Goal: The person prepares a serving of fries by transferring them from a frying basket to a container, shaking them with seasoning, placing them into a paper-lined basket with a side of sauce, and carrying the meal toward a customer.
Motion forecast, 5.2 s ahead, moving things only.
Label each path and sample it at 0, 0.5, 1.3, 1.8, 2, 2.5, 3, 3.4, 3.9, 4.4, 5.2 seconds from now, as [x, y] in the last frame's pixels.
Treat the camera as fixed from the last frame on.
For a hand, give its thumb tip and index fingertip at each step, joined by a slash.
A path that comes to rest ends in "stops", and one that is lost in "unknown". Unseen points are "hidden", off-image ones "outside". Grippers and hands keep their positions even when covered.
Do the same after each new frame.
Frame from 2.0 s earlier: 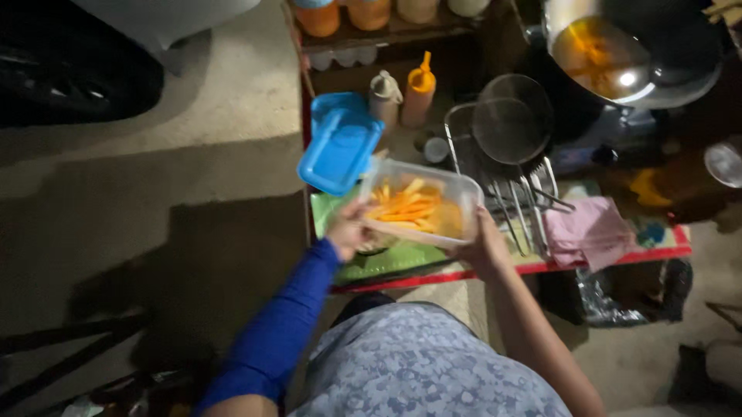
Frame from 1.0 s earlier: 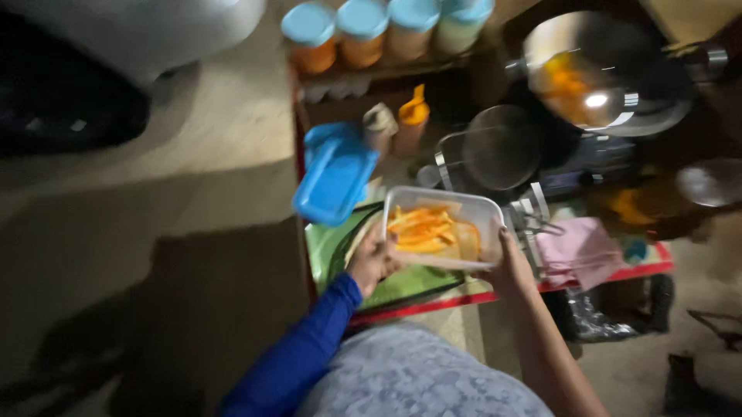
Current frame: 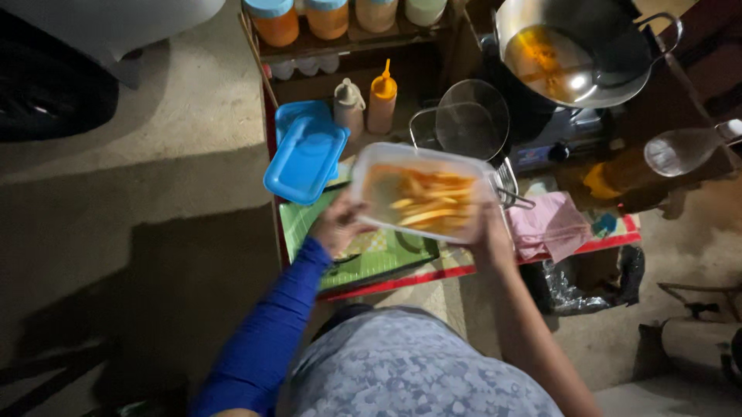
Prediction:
clear plastic container: [422, 193] [440, 207] [420, 204] [395, 213] [417, 222] [397, 227] [411, 213] [443, 199] [427, 205] [420, 196] [431, 218]
seasoned french fries: [435, 200] [417, 208] [420, 201] [383, 222] [421, 227] [399, 229] [399, 218] [435, 201] [431, 207] [423, 200] [420, 224]
left hand: [376, 217]/[376, 191] [382, 218]/[383, 198] [362, 227]/[357, 197] [353, 230]/[351, 209] [356, 241]/[353, 216] [361, 241]/[360, 218] [353, 237]/[351, 212] [391, 227]/[381, 189] [372, 231]/[370, 198] [346, 227]/[364, 208] [356, 211]/[362, 189]
right hand: [490, 211]/[494, 188] [501, 215]/[483, 215] [475, 219]/[475, 197] [471, 217]/[458, 203] [480, 226]/[464, 214] [480, 239]/[465, 231] [474, 223]/[456, 221] [502, 203]/[490, 186] [498, 214]/[483, 197] [524, 204]/[506, 193] [491, 218]/[475, 203]

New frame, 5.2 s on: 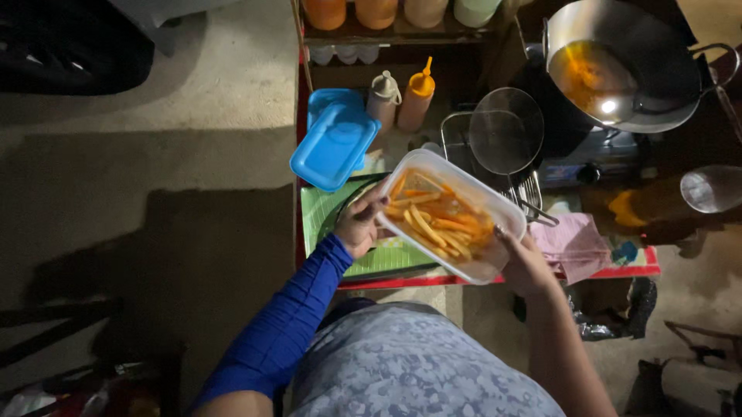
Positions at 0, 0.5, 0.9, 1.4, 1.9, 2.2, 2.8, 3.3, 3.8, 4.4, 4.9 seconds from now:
clear plastic container: [450, 215] [429, 184] [437, 192] [443, 214] [451, 194] [425, 190] [448, 188] [444, 207] [423, 209] [423, 201] [438, 204]
seasoned french fries: [438, 221] [430, 193] [439, 201] [440, 225] [442, 195] [433, 197] [442, 194] [434, 206] [416, 204] [403, 201] [406, 209]
black paper-lined basket: [365, 203] [365, 203] [365, 203] [365, 203] [365, 203] [365, 203] [365, 203] [365, 222] [371, 223] [376, 221] [381, 221]
left hand: [376, 201]/[383, 180] [402, 202]/[407, 183] [403, 203]/[414, 192] [390, 194]/[401, 195] [399, 202]/[395, 162] [362, 198]/[369, 170] [356, 207]/[351, 191] [359, 242]/[360, 235] [373, 240]/[370, 220] [381, 236]/[377, 213] [379, 232]/[377, 213]
right hand: [512, 222]/[496, 206] [575, 207]/[569, 189] [525, 228]/[502, 186] [491, 229]/[477, 229] [501, 210]/[487, 188] [488, 207]/[480, 202] [497, 213]/[505, 188] [476, 220]/[499, 187] [443, 221]/[462, 183] [439, 224]/[453, 184] [460, 224]/[476, 184]

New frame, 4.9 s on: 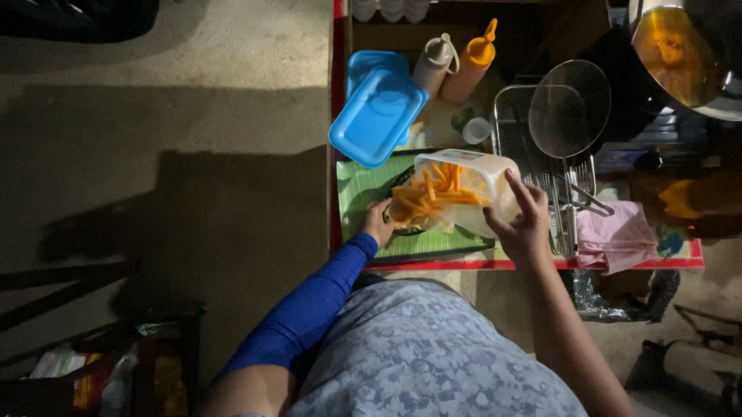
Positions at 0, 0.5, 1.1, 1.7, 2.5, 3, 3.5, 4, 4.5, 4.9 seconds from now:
clear plastic container: [466, 191] [470, 191] [465, 199] [477, 202] [482, 185] [488, 193] [509, 195] [515, 196] [494, 195] [478, 184]
seasoned french fries: [431, 195] [432, 197] [430, 217] [446, 219] [449, 193] [450, 189] [466, 184] [473, 181] [456, 188] [439, 184]
black paper-lined basket: [415, 208] [412, 208] [419, 225] [427, 229] [430, 203] [429, 200] [428, 193] stops
left hand: [393, 217]/[391, 196] [391, 192]/[402, 178] [388, 194]/[386, 189] [387, 191]/[386, 187] [406, 185]/[407, 177] [415, 181]/[418, 172] [426, 170]/[435, 168] [427, 151]/[429, 145] [426, 140]/[432, 136] [415, 140]/[420, 134]
right hand: [487, 212]/[509, 171] [494, 215]/[511, 174] [472, 233]/[492, 195] [480, 236]/[499, 193] [499, 216]/[526, 176] [513, 217]/[545, 183] [534, 221]/[573, 194] [536, 226]/[577, 200] [505, 223]/[542, 191] [484, 215]/[516, 177]

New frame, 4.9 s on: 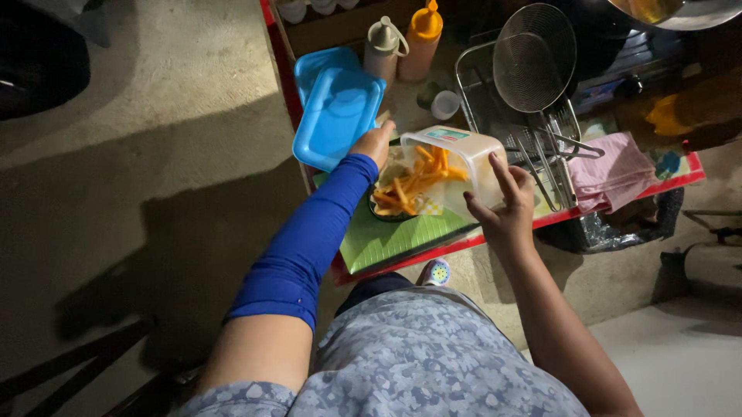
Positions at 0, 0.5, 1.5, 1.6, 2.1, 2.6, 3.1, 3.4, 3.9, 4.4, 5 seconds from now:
clear plastic container: [454, 170] [444, 158] [454, 153] [452, 151] [432, 153] [514, 146] [554, 184] [532, 192] [494, 186] [453, 176] [441, 174]
seasoned french fries: [415, 180] [400, 185] [390, 190] stops
black paper-lined basket: [406, 188] [406, 188] [406, 188] [406, 188] [406, 188] [405, 178] [406, 176] [407, 180] [389, 196] stops
left hand: [385, 136]/[389, 128] [381, 131]/[380, 128] [377, 134]/[382, 123] [375, 129]/[378, 119] [342, 154]/[340, 143] [373, 202]/[365, 186] [372, 205]/[367, 188] [371, 203]/[364, 188] [344, 198]/[343, 192] [324, 181]/[317, 175] [318, 165]/[308, 161]
right hand: [467, 200]/[490, 157] [455, 200]/[470, 157] [480, 194]/[495, 149] [479, 197]/[492, 152] [462, 197]/[473, 153] [559, 188]/[570, 165] [595, 231]/[611, 207] [574, 236]/[580, 212] [539, 226]/[554, 195] [474, 228]/[497, 190] [461, 224]/[475, 192]

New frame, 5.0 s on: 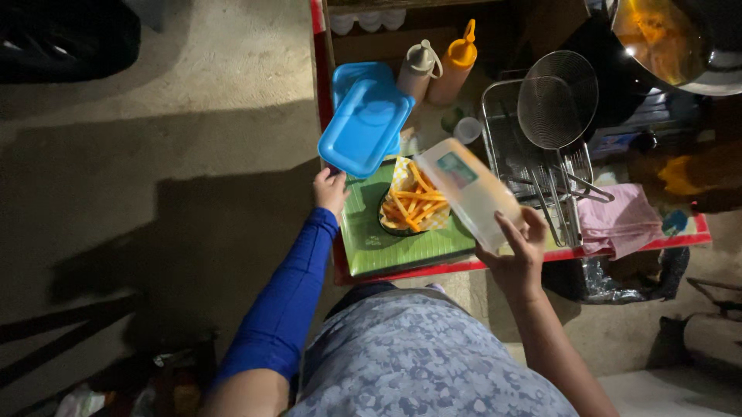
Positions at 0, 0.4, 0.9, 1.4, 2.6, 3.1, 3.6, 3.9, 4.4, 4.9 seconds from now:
clear plastic container: [468, 193] [495, 192] [462, 219] [442, 225] [403, 181] [412, 181] [412, 153] [412, 128] stops
blue rectangular lid: [365, 127] [359, 129] [355, 152] [451, 221] [410, 166] [411, 165] [414, 146] [412, 125] stops
small plastic sauce cup: [467, 130] [467, 130] [467, 130] [467, 130] [467, 130] [467, 130] [512, 179] [505, 165] [498, 162] [503, 199]
left hand: [341, 173]/[332, 168] [338, 172]/[341, 173] [312, 182]/[314, 178] [418, 247]/[415, 234] [412, 216]/[409, 213] [413, 214]/[413, 215] [410, 208]/[409, 200] [390, 225]/[390, 211] [376, 252]/[372, 238] [379, 258]/[374, 244]
right hand: [480, 244]/[499, 214] [510, 232]/[557, 205] [478, 262]/[475, 258] [439, 254]/[442, 247] [439, 199]/[399, 212] [468, 205]/[449, 207] [494, 194]/[491, 187] [493, 180]/[493, 182] [492, 170]/[492, 170] [492, 212]/[493, 213]

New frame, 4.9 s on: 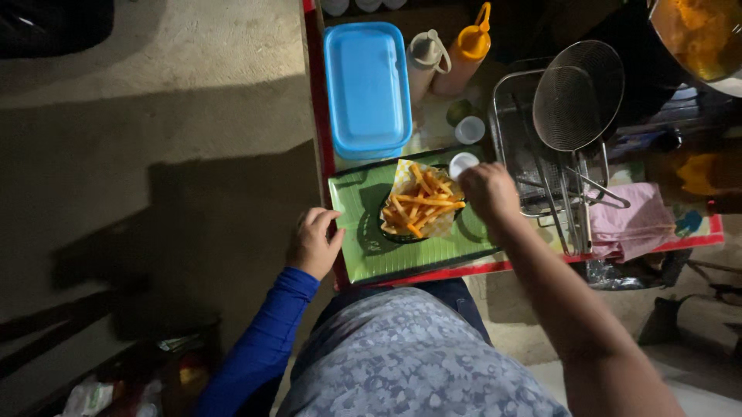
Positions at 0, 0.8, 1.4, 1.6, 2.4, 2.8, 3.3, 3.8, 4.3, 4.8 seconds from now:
small plastic sauce cup: [464, 166] [443, 188] [455, 171] [455, 171] [455, 171] [456, 178] [459, 138] [446, 112] stops
white-capped squeeze bottle: [423, 63] [423, 63] [429, 64] [471, 54] [464, 108] [441, 88] [426, 88] [401, 75] stops
left hand: [342, 229]/[337, 215] [399, 142]/[393, 122] [410, 59]/[407, 60] [440, 72]/[434, 67] [456, 95]/[451, 93] [437, 79]/[435, 75] [425, 74]/[423, 72] [280, 23]/[281, 24] [292, 3]/[287, 14] outside/[285, 11]
right hand: [463, 182]/[465, 183] [436, 212]/[442, 193] [458, 219]/[456, 210] [442, 198]/[426, 189] [474, 166]/[474, 160] [453, 181]/[456, 164] [461, 132]/[456, 130] [452, 128]/[446, 117] [466, 162]/[465, 148] [477, 205]/[479, 188]

